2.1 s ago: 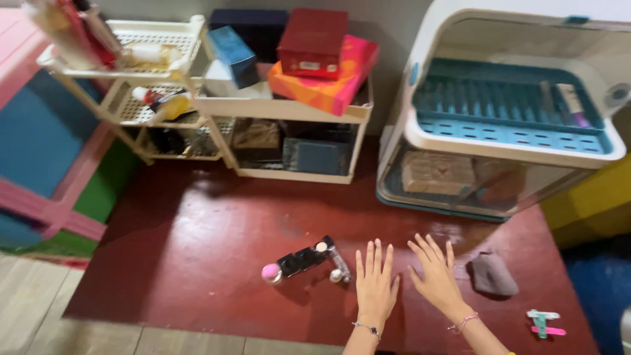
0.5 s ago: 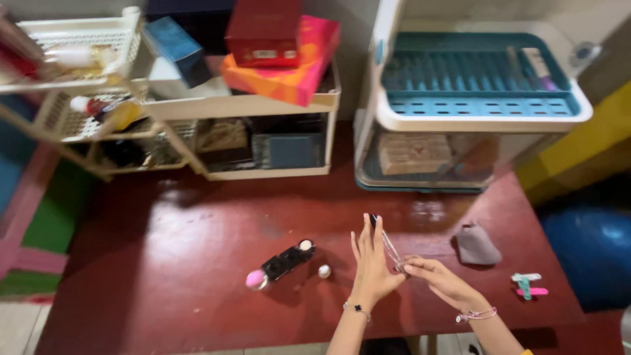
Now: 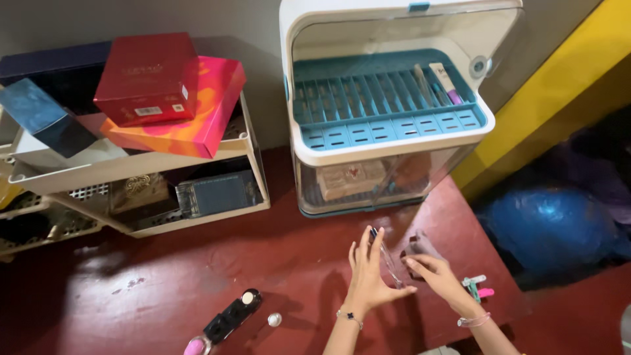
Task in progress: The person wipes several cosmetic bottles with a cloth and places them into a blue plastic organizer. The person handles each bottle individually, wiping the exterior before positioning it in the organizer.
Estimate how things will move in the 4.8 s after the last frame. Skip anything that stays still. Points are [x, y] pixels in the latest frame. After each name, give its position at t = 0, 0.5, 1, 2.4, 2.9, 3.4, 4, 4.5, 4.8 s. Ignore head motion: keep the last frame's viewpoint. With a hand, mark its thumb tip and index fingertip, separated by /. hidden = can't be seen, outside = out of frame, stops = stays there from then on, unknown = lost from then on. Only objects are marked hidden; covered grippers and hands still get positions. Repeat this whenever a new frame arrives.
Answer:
slim clear bottle with black cap: [387, 259] [415, 235] [409, 227] [417, 233] [417, 224] [414, 230] [410, 237] [392, 244] [398, 248]
grey-mauve cloth: [424, 250] [432, 236] [418, 232] [417, 230] [421, 229] [414, 228] [411, 238] [400, 246] [395, 237]
left hand: [414, 292]/[378, 229] [443, 273]/[407, 212] [435, 258]/[394, 200] [435, 265]/[407, 201] [438, 260]/[404, 195] [432, 255]/[391, 196] [434, 273]/[389, 210] [415, 273]/[371, 216] [411, 269]/[374, 220]
right hand: [410, 263]/[405, 260] [438, 229]/[434, 221] [417, 225]/[406, 227] [410, 226]/[402, 218] [418, 226]/[408, 222] [405, 231]/[403, 219] [409, 215]/[395, 220] [401, 247]/[395, 233] [391, 234]/[388, 223]

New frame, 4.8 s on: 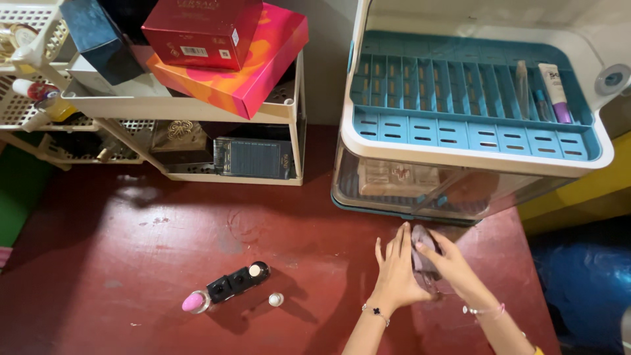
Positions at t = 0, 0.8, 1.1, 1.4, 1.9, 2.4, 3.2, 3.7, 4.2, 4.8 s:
slim clear bottle with black cap: [424, 266] [423, 262] [422, 260] [436, 256] [432, 258] [435, 260] [440, 262] [445, 259] [450, 256] [436, 250]
grey-mauve cloth: [424, 251] [420, 257] [426, 258] [439, 252] [435, 256] [435, 259] [441, 260] [438, 258] [450, 248] [443, 255]
left hand: [433, 290]/[404, 226] [437, 291]/[396, 220] [440, 292]/[407, 222] [459, 299]/[411, 218] [445, 295]/[415, 219] [450, 293]/[415, 224] [461, 299]/[418, 223] [448, 291]/[422, 222] [468, 296]/[437, 215] [448, 272]/[424, 205]
right hand: [420, 246]/[419, 232] [413, 265]/[422, 235] [416, 253]/[416, 240] [445, 226]/[426, 230] [430, 247]/[427, 235] [426, 254]/[434, 231] [440, 249]/[431, 245] [427, 267]/[440, 234] [448, 238]/[442, 229] [438, 255]/[436, 238]

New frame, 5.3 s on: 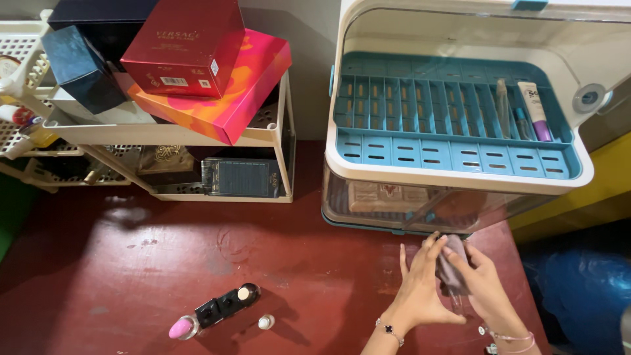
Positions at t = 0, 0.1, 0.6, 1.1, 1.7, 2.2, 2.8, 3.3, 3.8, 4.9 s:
slim clear bottle with black cap: [452, 278] [455, 280] [456, 280] [457, 280] [431, 266] [445, 280] [452, 278] [458, 277] hidden [441, 276]
grey-mauve cloth: [453, 262] [459, 265] [446, 275] [460, 266] [440, 279] [447, 260] [455, 264] [460, 264] [443, 273] [443, 271]
left hand: [466, 325]/[441, 240] [474, 326]/[439, 239] [459, 300]/[430, 232] [475, 328]/[442, 238] [440, 296]/[411, 226] [462, 323]/[441, 238] [469, 326]/[435, 233] [475, 320]/[445, 231] [453, 296]/[444, 227] [455, 314]/[429, 236]
right hand: [451, 254]/[447, 244] [462, 251]/[449, 246] [436, 275]/[447, 250] [465, 250]/[453, 246] [431, 283]/[436, 258] [440, 259]/[444, 242] [461, 250]/[448, 246] [462, 248]/[445, 246] [433, 275]/[444, 251] [440, 259]/[431, 255]

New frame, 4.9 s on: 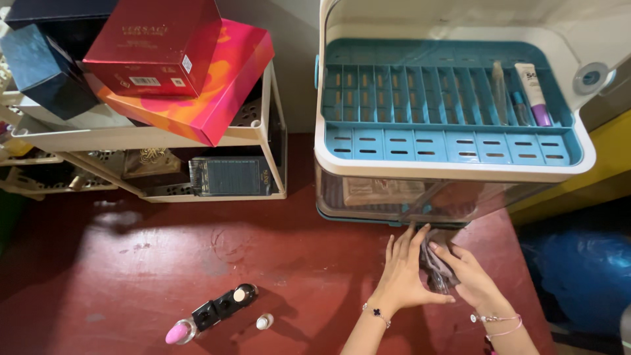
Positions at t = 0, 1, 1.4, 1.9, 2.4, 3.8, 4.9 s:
left hand: [452, 303]/[424, 226] [451, 301]/[425, 229] [454, 298]/[421, 224] [440, 289]/[424, 226] [449, 309]/[432, 240] [453, 308]/[438, 241] [453, 294]/[428, 219]
right hand: [436, 247]/[426, 244] [431, 248]/[423, 247] [431, 245]/[419, 247] [420, 270]/[425, 248] [427, 257]/[421, 246] [430, 251]/[428, 241] [435, 254]/[432, 241]

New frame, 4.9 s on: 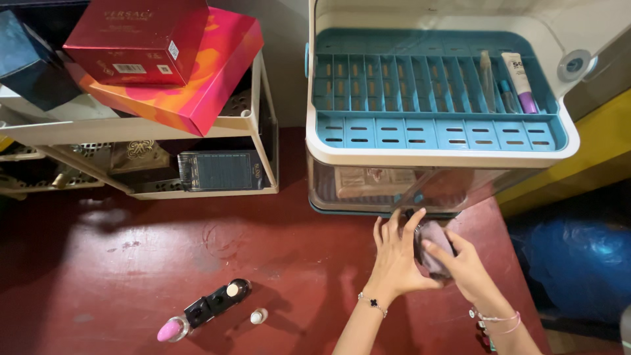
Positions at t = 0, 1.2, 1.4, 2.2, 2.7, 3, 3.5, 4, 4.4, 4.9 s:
slim clear bottle with black cap: [426, 251] [442, 257] [449, 257] [421, 259] [438, 261] [434, 260] [421, 255] [443, 255] [443, 253] [438, 252]
grey-mauve cloth: [435, 248] [443, 249] [447, 246] [422, 253] [432, 249] [428, 257] [425, 255] [436, 251] stops
left hand: [445, 284]/[420, 210] [461, 298]/[421, 215] [467, 304]/[424, 218] [436, 295]/[403, 221] [450, 302]/[422, 220] [450, 298]/[416, 219] [440, 289]/[412, 216] [462, 295]/[420, 216] [464, 293]/[420, 213] [456, 286]/[423, 210]
right hand: [428, 246]/[424, 233] [441, 234]/[432, 239] [450, 223]/[429, 229] [412, 244]/[409, 238] [435, 231]/[421, 232] [425, 238]/[419, 246] [414, 259]/[425, 247] [439, 234]/[427, 242] [441, 230]/[429, 244] [443, 237]/[432, 230]

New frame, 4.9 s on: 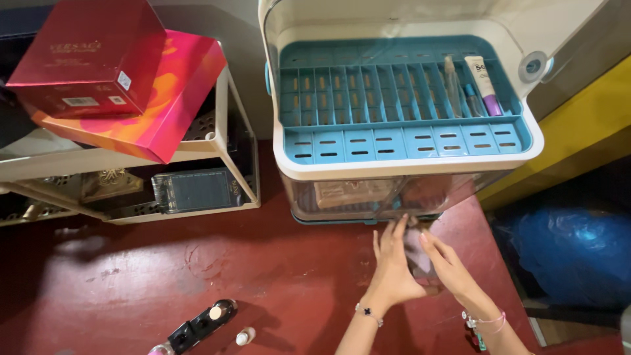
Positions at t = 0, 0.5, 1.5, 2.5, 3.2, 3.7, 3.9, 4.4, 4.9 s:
slim clear bottle with black cap: [421, 256] [424, 260] [429, 256] [467, 223] [438, 90] [437, 84] [430, 77] [443, 80] [445, 78]
grey-mauve cloth: [419, 250] [418, 240] [426, 243] [421, 272] stops
left hand: [441, 290]/[403, 216] [447, 294]/[413, 222] [452, 300]/[412, 222] [492, 282]/[467, 193] [447, 143]/[442, 108] [443, 136]/[441, 102] [439, 137]/[439, 105] [440, 138]/[436, 103] [425, 199]/[425, 160]
right hand: [426, 240]/[416, 233] [418, 243]/[420, 221] [427, 230]/[417, 228] [484, 240]/[478, 220] [455, 110]/[455, 99] [454, 118]/[453, 101] [461, 116]/[451, 108] [454, 119]/[450, 106] [433, 200]/[456, 159]

